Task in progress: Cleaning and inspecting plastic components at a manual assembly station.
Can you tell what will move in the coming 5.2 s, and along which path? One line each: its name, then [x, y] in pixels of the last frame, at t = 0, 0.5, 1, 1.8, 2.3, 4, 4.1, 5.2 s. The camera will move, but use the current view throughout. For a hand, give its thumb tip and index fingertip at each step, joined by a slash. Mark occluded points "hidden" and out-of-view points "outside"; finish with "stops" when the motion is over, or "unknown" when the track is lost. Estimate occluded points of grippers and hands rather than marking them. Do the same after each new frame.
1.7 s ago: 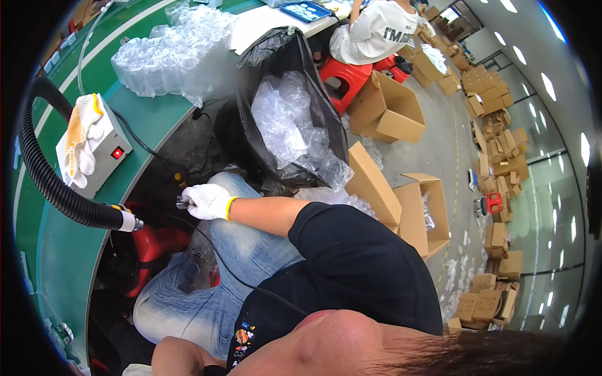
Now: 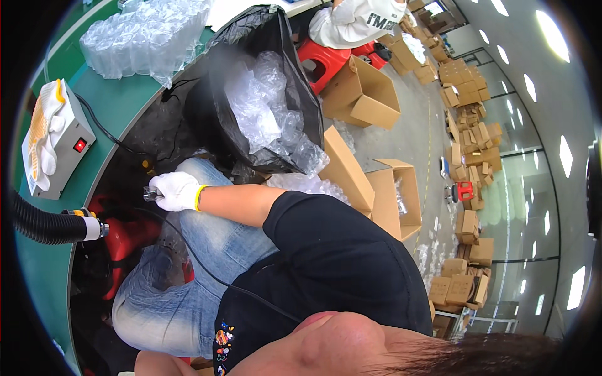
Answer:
clear plastic fan cover: [151, 194] [154, 193] [152, 192] [156, 191] [153, 191] [173, 211] [169, 217] [164, 218]
right hand: [161, 198]/[158, 191] [161, 199]/[158, 191] [161, 198]/[156, 187] [161, 196]/[157, 185] [162, 197]/[158, 188] [166, 220]/[156, 198] [167, 224]/[155, 201] [172, 237]/[158, 204]

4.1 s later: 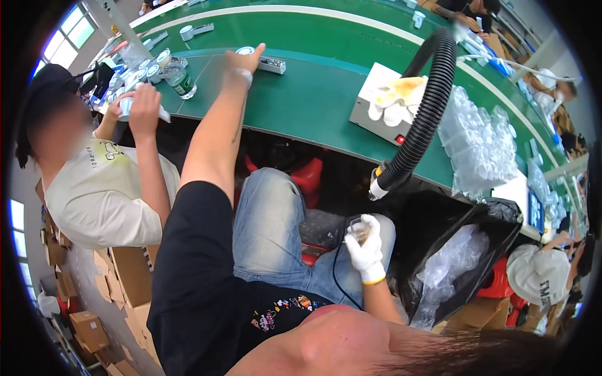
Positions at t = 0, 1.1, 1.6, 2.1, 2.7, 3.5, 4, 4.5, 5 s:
light blue handheld fan: [261, 62] [363, 195] [355, 201] [336, 209] [341, 232] [349, 209] [349, 194] [356, 191] [357, 190]
clear plastic fan cover: [357, 229] [357, 226] [347, 222] [336, 213] [336, 229] [345, 209] [346, 200] [351, 198] [350, 203]
left hand: [264, 51]/[235, 44] [363, 178]/[351, 147] [351, 188]/[349, 164] [324, 172]/[331, 170] [329, 193]/[333, 193] [333, 189]/[337, 168] [348, 160]/[345, 152] [358, 158]/[351, 141] [360, 160]/[353, 138]
right hand: [351, 229]/[365, 213] [343, 237]/[367, 218] [366, 209]/[362, 194] [339, 234]/[352, 206] [344, 255]/[338, 223] [348, 232]/[346, 205] [343, 224]/[346, 203] [351, 233]/[349, 205] [352, 233]/[344, 203]

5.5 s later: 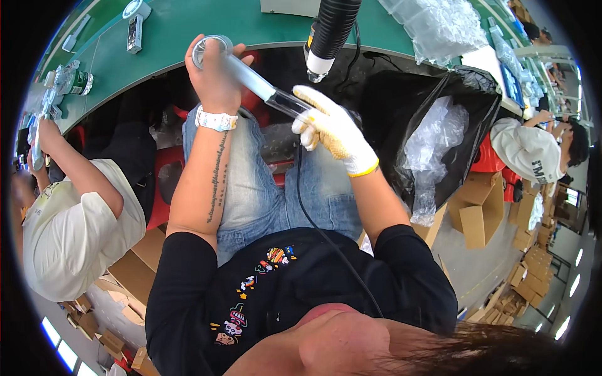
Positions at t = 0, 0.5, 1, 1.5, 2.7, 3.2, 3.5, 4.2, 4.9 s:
light blue handheld fan: [235, 69] [257, 96] [264, 95] [258, 90] [221, 100] [241, 91] [264, 113] [266, 118] [271, 141]
clear plastic fan cover: [290, 105] [289, 90] [292, 87] [282, 106] [252, 114] [362, 126] [479, 229] hidden hidden
left hand: [209, 42]/[205, 35] [258, 63]/[244, 49] [268, 65]/[257, 48] [245, 61]/[243, 48] [149, 81]/[155, 69] [242, 69]/[237, 54] [286, 101]/[287, 84] [269, 85]/[271, 83] [276, 104]/[297, 99]
right hand: [308, 113]/[296, 95] [314, 93]/[296, 85] [325, 78]/[300, 77] [305, 100]/[291, 86] [271, 112]/[259, 99] [365, 151]/[376, 123] [468, 236]/[477, 236] [425, 64]/[437, 58] [395, 58]/[402, 49]

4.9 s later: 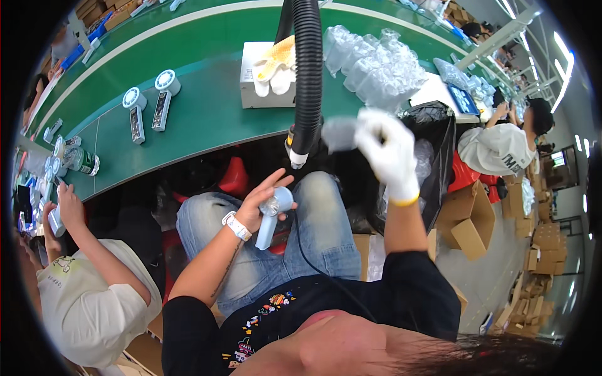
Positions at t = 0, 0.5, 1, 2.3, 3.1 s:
light blue handheld fan: [272, 215] [264, 221] [289, 203] [259, 170] [261, 188]
clear plastic fan cover: [340, 133] [279, 178] [301, 181] [291, 215] [274, 197]
left hand: [272, 185]/[287, 177] [266, 194]/[276, 187] [297, 203]/[288, 179] [229, 150]/[238, 133] [240, 169]/[242, 153]
right hand: [357, 131]/[360, 122] [273, 187]/[271, 169] [314, 190]/[314, 180] [303, 207]/[271, 214] [298, 167]/[259, 187]

